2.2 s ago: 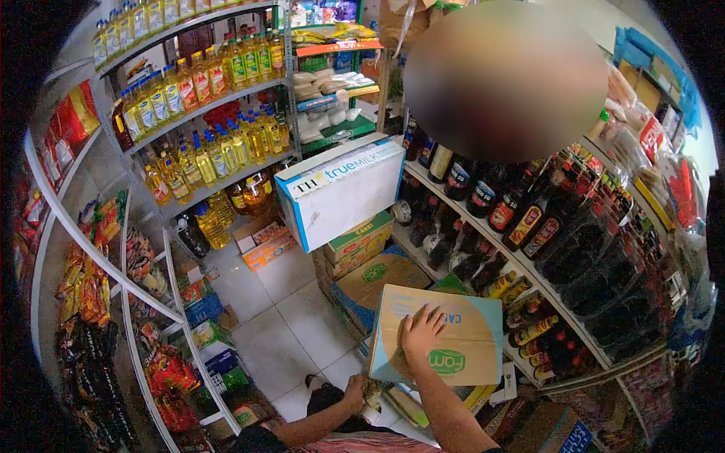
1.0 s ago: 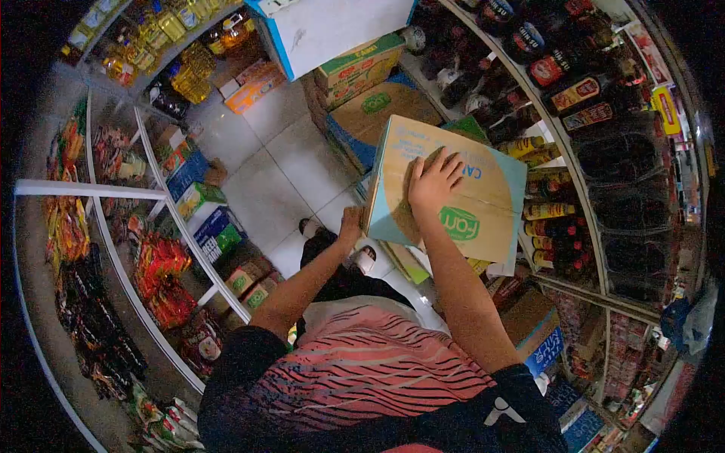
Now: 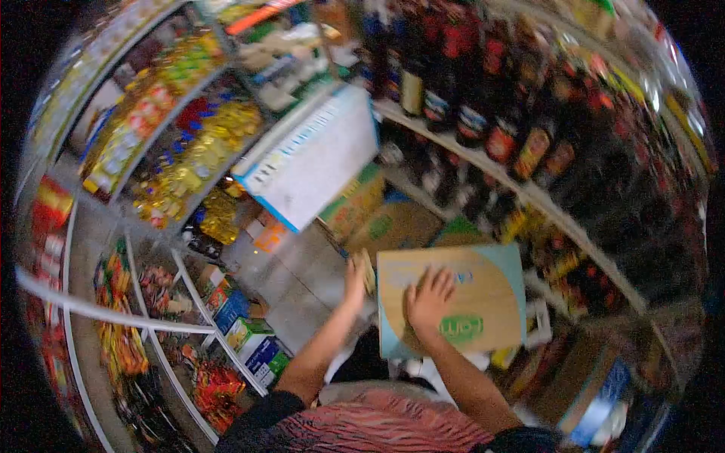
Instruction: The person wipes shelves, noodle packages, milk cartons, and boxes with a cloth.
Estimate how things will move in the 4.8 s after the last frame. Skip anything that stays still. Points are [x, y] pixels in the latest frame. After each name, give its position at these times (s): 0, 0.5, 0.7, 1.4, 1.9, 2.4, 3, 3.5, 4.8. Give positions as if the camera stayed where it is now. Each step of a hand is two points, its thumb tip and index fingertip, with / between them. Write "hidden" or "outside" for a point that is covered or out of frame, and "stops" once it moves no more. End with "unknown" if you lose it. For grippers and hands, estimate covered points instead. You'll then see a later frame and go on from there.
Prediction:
olive-yellow wiping cloth: [367, 273] [411, 251] [470, 238] [459, 254] [508, 250] [398, 249] [343, 321] [276, 194] [323, 101]
left hand: [364, 262]/[359, 258] [414, 246]/[416, 246] [470, 242]/[479, 240] [467, 254]/[469, 253] [504, 251]/[507, 246] [405, 250]/[407, 246] [337, 299]/[352, 303] [256, 214]/[250, 195] [257, 186]/[256, 178]
right hand: [413, 285]/[436, 268] [416, 283]/[436, 266] [415, 282]/[436, 267] [420, 281]/[437, 266] [419, 283]/[436, 267] [416, 285]/[431, 268] [358, 322]/[363, 295] [277, 206]/[279, 187] [318, 103]/[324, 105]

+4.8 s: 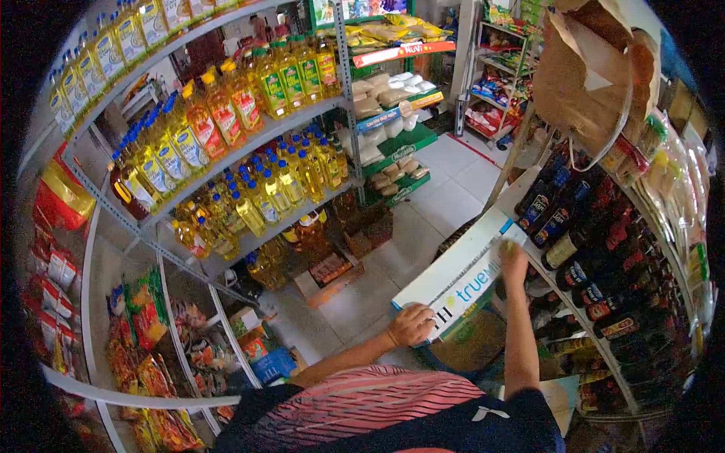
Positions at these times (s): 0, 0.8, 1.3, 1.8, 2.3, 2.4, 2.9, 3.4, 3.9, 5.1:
olive-yellow wiping cloth: [505, 247] [499, 247] [454, 297] [449, 306] [494, 259] [451, 301] [516, 232] [426, 290] [452, 247] [476, 238]
left hand: [430, 329]/[432, 322] [429, 332]/[429, 322] [412, 322]/[412, 302] [411, 326]/[412, 303] [412, 326]/[411, 303] [411, 325]/[411, 302] [412, 325]/[412, 304] [407, 323]/[407, 303] [405, 319]/[406, 304] [473, 235]/[474, 221]
right hand: [502, 249]/[503, 249] [490, 257]/[496, 249] [449, 302]/[456, 289] [432, 316]/[437, 300] [486, 261]/[495, 256] [451, 303]/[462, 286] [507, 238]/[514, 236] [428, 298]/[428, 281] [451, 254]/[448, 246] [423, 325]/[422, 318]

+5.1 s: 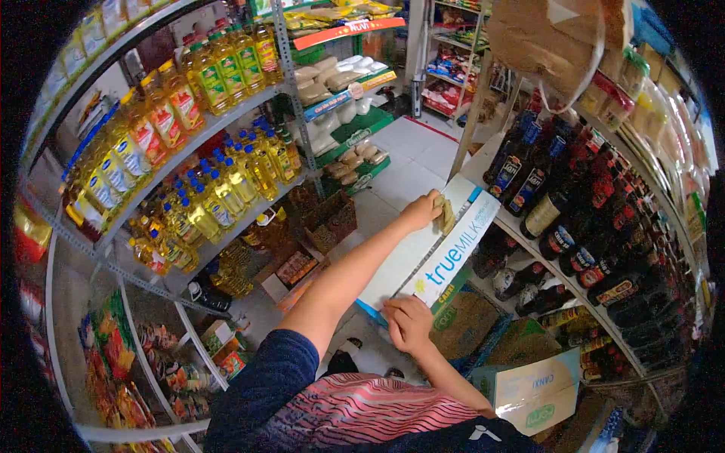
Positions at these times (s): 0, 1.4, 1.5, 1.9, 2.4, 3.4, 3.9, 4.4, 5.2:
olive-yellow wiping cloth: [443, 212] [348, 276] [341, 280] [451, 342] [441, 297] [454, 282] [427, 426] outside outside
left hand: [438, 209]/[438, 193] [355, 291]/[362, 295] [350, 278]/[358, 279] [422, 333]/[437, 300] [411, 313]/[421, 282] [408, 313]/[420, 284] [462, 351]/[468, 341] outside outside
right hand: [391, 320]/[389, 311] [398, 314]/[398, 301] [395, 315]/[400, 298] [430, 341]/[460, 329] [439, 300]/[453, 289] [452, 281]/[453, 281] [427, 423]/[429, 419] outside outside

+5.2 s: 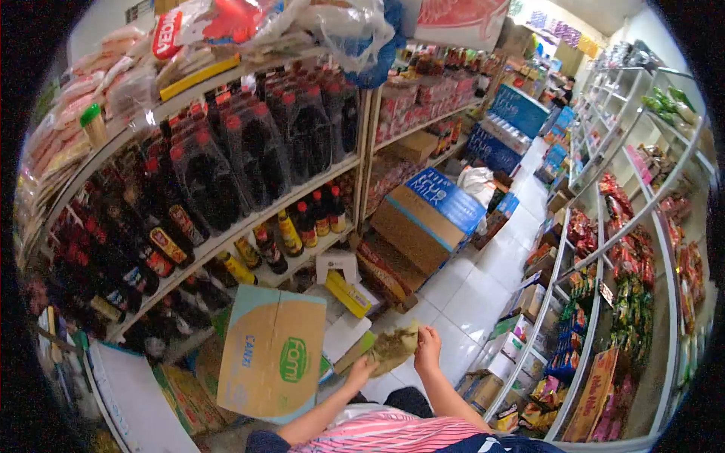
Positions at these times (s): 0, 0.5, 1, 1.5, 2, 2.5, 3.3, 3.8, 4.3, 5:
olive-yellow wiping cloth: [393, 348] [415, 316] [420, 298] [423, 241] [455, 218] [449, 219] [437, 233] [409, 212] [412, 244] [406, 240]
left hand: [376, 364]/[377, 360] [402, 311]/[394, 307] [411, 308]/[400, 314] [421, 243]/[409, 240] [442, 219]/[440, 216] [454, 250]/[438, 248] [457, 258]/[440, 254] [460, 258]/[445, 255] stops
right hand: [421, 329]/[421, 329] [421, 319]/[417, 317] [434, 289]/[427, 287] [434, 231]/[423, 236] [456, 217]/[455, 213] [450, 220]/[448, 214] [443, 235]/[437, 228] [418, 221]/[412, 219] [416, 247]/[413, 247] [411, 246]/[408, 243]

